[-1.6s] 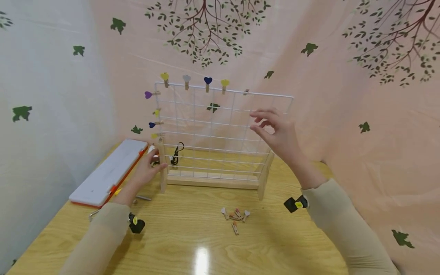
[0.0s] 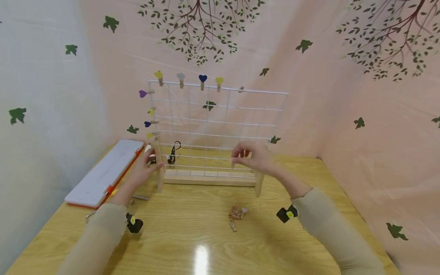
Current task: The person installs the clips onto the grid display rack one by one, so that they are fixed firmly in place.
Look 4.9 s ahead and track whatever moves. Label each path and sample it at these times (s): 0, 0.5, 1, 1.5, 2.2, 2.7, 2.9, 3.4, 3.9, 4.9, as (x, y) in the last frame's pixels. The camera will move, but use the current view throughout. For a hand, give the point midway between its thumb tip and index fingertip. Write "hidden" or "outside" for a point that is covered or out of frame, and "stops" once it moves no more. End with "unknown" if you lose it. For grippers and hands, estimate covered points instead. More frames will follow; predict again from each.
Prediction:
white heart wooden clip: (233, 163) (264, 91) stops
white heart wooden clip: (243, 212) (243, 212) (243, 212) (243, 212) (243, 212) (243, 213) (244, 212) (259, 145) (281, 89) (280, 89)
right hand: (233, 160) (266, 84) (261, 84) (262, 98) (243, 203) (243, 210) (244, 205) (258, 140) (284, 82) (256, 137)

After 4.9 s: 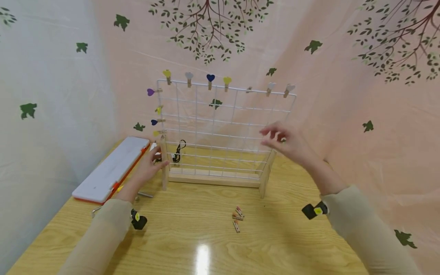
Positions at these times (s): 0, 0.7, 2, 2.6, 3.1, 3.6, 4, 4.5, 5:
pink heart wooden clip: (239, 212) (240, 212) (294, 108) stops
orange heart wooden clip: (237, 218) (237, 218) (237, 218) (237, 218) (237, 218) (237, 218) (237, 217) (246, 197) (287, 134)
right hand: (262, 137) (236, 208) (303, 106) (300, 106) (288, 117) (238, 196) (233, 213) (245, 195) (291, 136)

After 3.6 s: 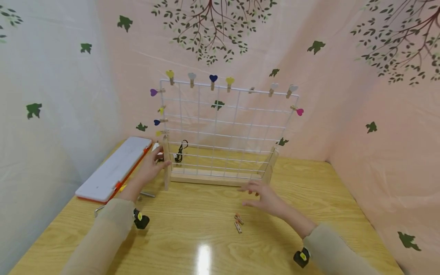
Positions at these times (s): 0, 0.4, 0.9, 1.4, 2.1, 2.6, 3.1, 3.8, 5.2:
orange heart wooden clip: (239, 218) (239, 218) (248, 198) (290, 135) (292, 124) stops
small wooden clip: (238, 227) (238, 227) (238, 227) (238, 227) (238, 227) (238, 227) (238, 227) (237, 226) (287, 141)
right hand: (241, 197) (235, 214) (247, 196) (294, 136) (297, 123) (295, 125) (290, 132) (236, 221) (293, 143)

